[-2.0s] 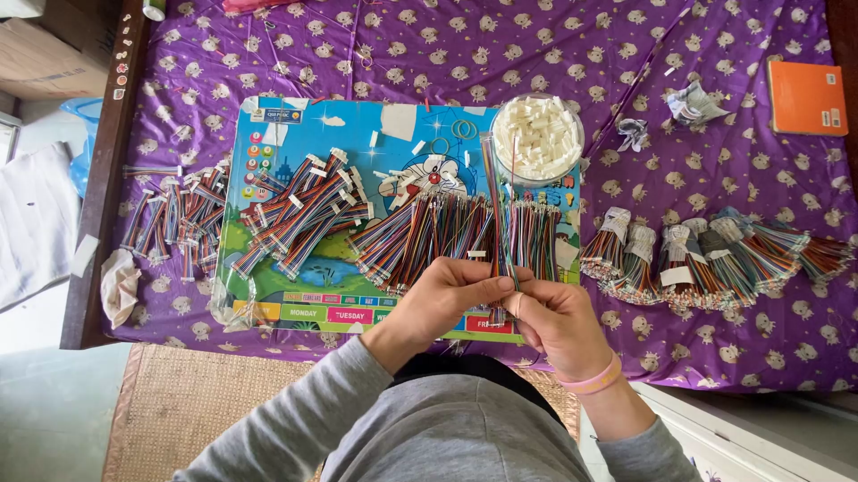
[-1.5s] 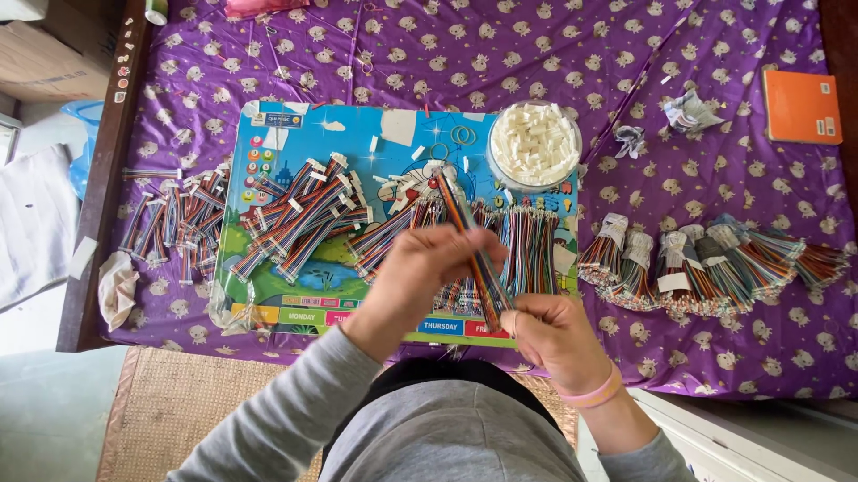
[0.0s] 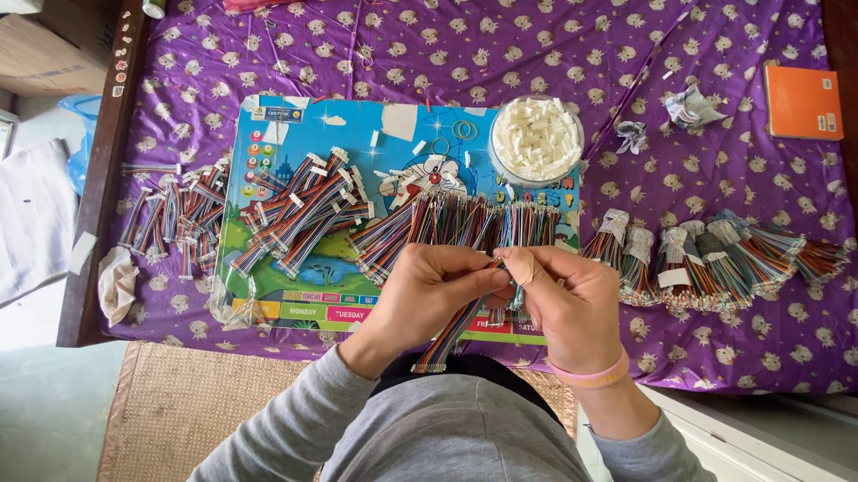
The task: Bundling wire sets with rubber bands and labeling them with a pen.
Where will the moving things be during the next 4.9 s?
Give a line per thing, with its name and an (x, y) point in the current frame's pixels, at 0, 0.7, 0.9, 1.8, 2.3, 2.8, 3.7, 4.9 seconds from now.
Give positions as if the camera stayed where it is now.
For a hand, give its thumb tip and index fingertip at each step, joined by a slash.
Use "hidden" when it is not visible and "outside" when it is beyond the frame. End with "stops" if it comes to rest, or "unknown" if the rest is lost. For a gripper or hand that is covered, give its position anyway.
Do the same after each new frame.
multicolored wire set: (463, 315) (456, 324) (451, 304) (441, 327) (430, 323) (428, 322) (432, 328) (420, 343)
left hand: (511, 273)/(511, 288) (511, 280)/(505, 305) (497, 268)/(498, 282) (493, 311)/(495, 315) (488, 329)/(487, 332) (487, 330)/(489, 330) (486, 333)/(492, 336) (476, 339)/(478, 346)
right hand: (510, 253)/(499, 263) (505, 251)/(497, 251) (505, 241)/(491, 244) (495, 302)/(480, 289) (523, 311)/(502, 291) (523, 310)/(498, 288) (517, 319)/(502, 301) (502, 328)/(493, 320)

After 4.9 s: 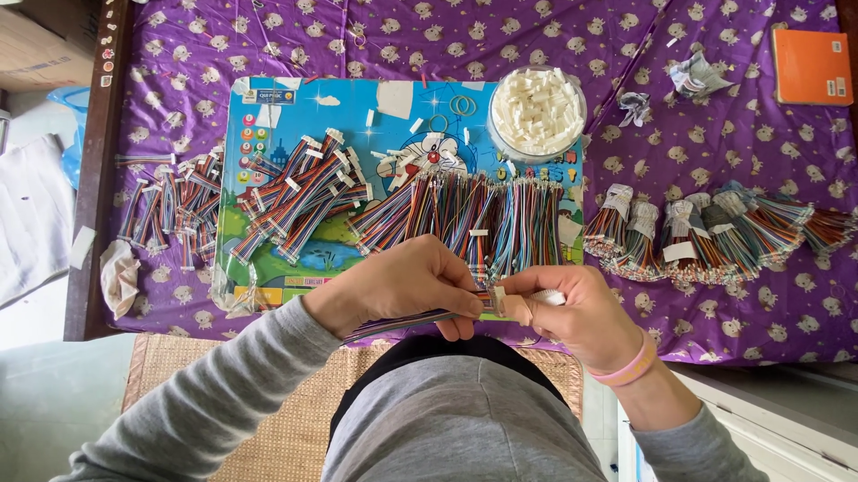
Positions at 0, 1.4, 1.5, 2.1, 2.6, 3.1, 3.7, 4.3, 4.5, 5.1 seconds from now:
multicolored wire set: (422, 316) (464, 282) (467, 279) (295, 171) (276, 176) stops
multicolored wire set: hidden hidden hidden (558, 241) (565, 238) (570, 229) (522, 190) (485, 215) (468, 231) (479, 292)
handful of white plastic connectors: (547, 297) (542, 292) (538, 293) hidden hidden hidden hidden (537, 281) (538, 297) hidden
left hand: (480, 313)/(482, 321) (486, 292)/(471, 310) (481, 288)/(467, 308) (360, 178)/(352, 157) (476, 235)/(481, 235) (518, 248)/(523, 264) (543, 237)/(538, 258) (509, 215)/(517, 229) (456, 159)/(471, 166) (528, 253)/(509, 277)
right hand: (507, 303)/(497, 295) (503, 295)/(499, 283) (498, 294)/(493, 281) (553, 270)/(567, 271) (557, 269)/(575, 274) (589, 256)/(593, 278) (521, 262)/(511, 252) (495, 287)/(495, 288) (500, 312)/(492, 309) (520, 223)/(501, 220)

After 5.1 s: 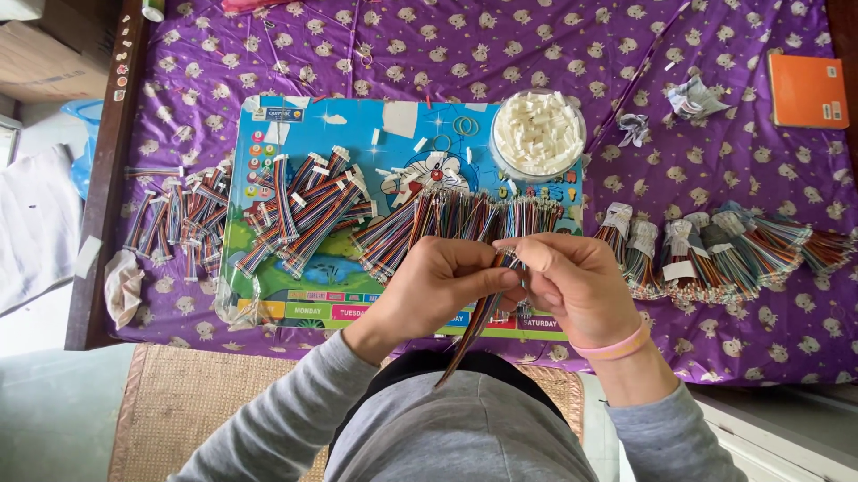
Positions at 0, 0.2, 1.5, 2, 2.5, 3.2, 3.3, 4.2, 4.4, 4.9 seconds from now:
multicolored wire set: (480, 315) (485, 314) (466, 322) (448, 301) (449, 325) (428, 314) (429, 314) (427, 311) (429, 309) (441, 306)
left hand: (527, 279)/(509, 301) (527, 281)/(507, 305) (517, 276)/(500, 306) (490, 268)/(497, 280) (496, 312)/(499, 318) (488, 316)/(485, 319) (489, 316)/(486, 319) (483, 313)/(483, 316) stops
right hand: (521, 248)/(502, 244) (516, 247)/(502, 247) (512, 245)/(494, 256) (524, 264)/(491, 235) (513, 269)/(504, 266) (519, 299)/(501, 285) (519, 299)/(501, 285) (510, 308)/(497, 293) (503, 304)/(495, 292) (500, 307)/(496, 297)

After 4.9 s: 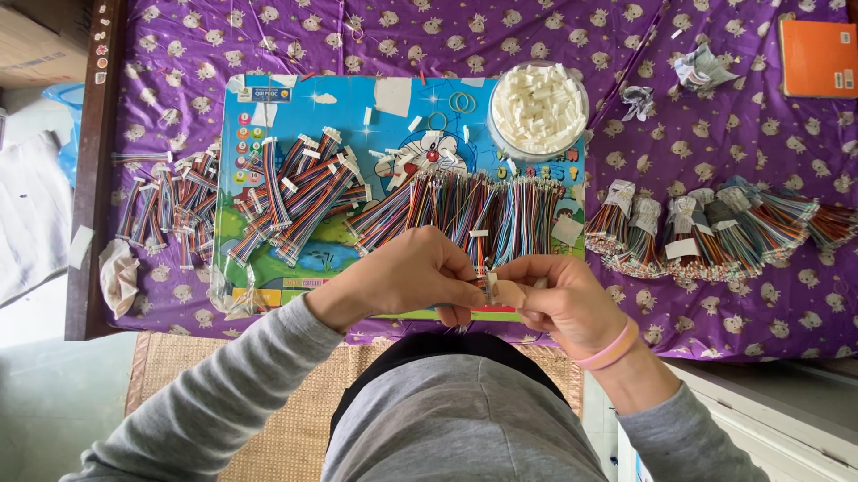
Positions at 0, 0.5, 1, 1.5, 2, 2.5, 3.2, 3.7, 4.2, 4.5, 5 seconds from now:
multicolored wire set: (436, 297) (447, 308) (459, 273) (444, 289) (461, 294) (316, 166) (311, 183) stops
multicolored wire set: hidden hidden hidden hidden hidden hidden (565, 231) (523, 206) (490, 215) (472, 236) (468, 279)
left hand: (479, 301)/(477, 307) (468, 303)/(473, 320) (474, 273)/(464, 293) (462, 269)/(452, 286) (467, 276)/(454, 297) (324, 161)/(311, 162) (516, 247)/(523, 255) (538, 257)/(533, 278) (516, 230)/(525, 246) (479, 173)/(493, 190) (523, 223)/(502, 256)
right hand: (498, 293)/(494, 283) (484, 301)/(486, 295) (496, 276)/(491, 265) (492, 284)/(489, 274) (494, 291)/(485, 279) (567, 262)/(572, 264) (579, 262)/(574, 270) (527, 268)/(508, 265) (506, 286)/(508, 306) (503, 287)/(485, 298) (520, 211)/(508, 214)

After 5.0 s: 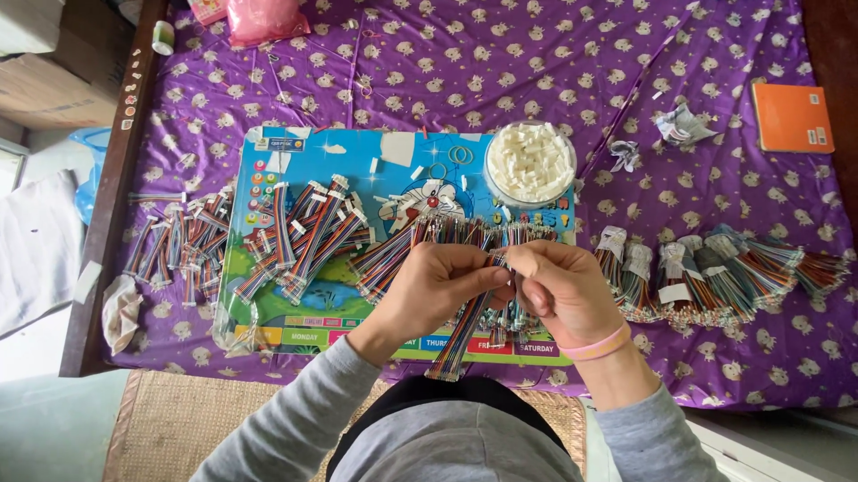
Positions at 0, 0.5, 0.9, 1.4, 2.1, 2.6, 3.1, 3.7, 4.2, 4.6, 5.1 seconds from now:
multicolored wire set: (466, 319) (478, 313) (473, 317) (467, 319) (464, 313) (444, 306) (445, 339) (434, 341) (418, 331) stops
handful of white plastic connectors: hidden hidden hidden hidden hidden (522, 290) (518, 312) hidden hidden hidden hidden
left hand: (516, 269)/(497, 298) (520, 269)/(504, 294) (525, 275)/(502, 299) (519, 271)/(510, 297) (522, 276)/(519, 290) (480, 269)/(486, 274) (488, 318)/(490, 328) (485, 330)/(488, 334) (481, 326)/(481, 330) stops
right hand: (515, 257)/(503, 259) (513, 255)/(498, 254) (525, 250)/(500, 258) (512, 247)/(499, 253) (509, 253)/(497, 258) (525, 271)/(503, 257) (501, 286)/(489, 272) (493, 320)/(478, 308) (504, 312)/(488, 302) stops

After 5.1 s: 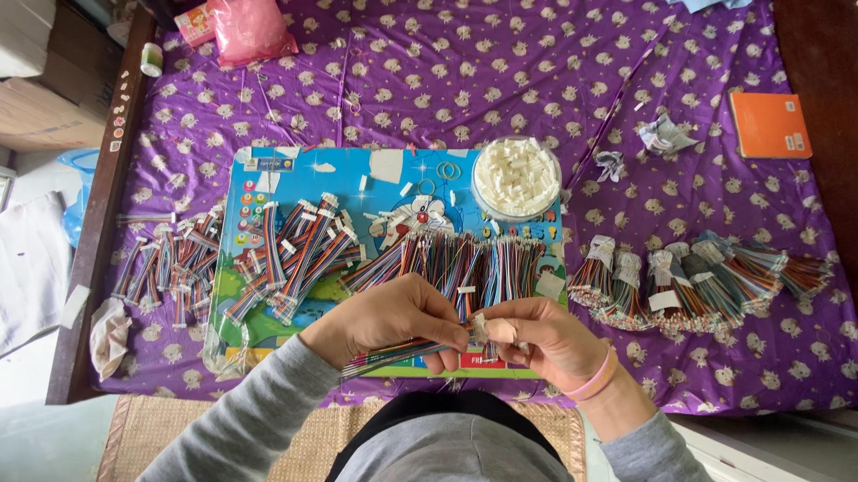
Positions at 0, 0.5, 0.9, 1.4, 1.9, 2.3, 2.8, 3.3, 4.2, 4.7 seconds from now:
multicolored wire set: (409, 349) (408, 350) (412, 353) (446, 332) (436, 345) (416, 364) (414, 369) (411, 367) (451, 325) (305, 230)
left hand: (469, 344)/(470, 345) (470, 342)/(458, 359) (468, 340)/(458, 362) (460, 342)/(459, 359) (469, 330)/(464, 346) (455, 326)/(459, 337) (465, 330)/(468, 342) (462, 322)/(461, 341) (463, 321)/(461, 341) (315, 244)/(313, 237)
right hand: (494, 331)/(477, 319) (487, 332)/(481, 327) (473, 333)/(470, 330) (481, 329)/(477, 320) (486, 335)/(477, 331) (492, 324)/(484, 317) (489, 336)/(482, 326) (481, 337)/(478, 330) (487, 327)/(480, 321) (552, 314)/(553, 329)

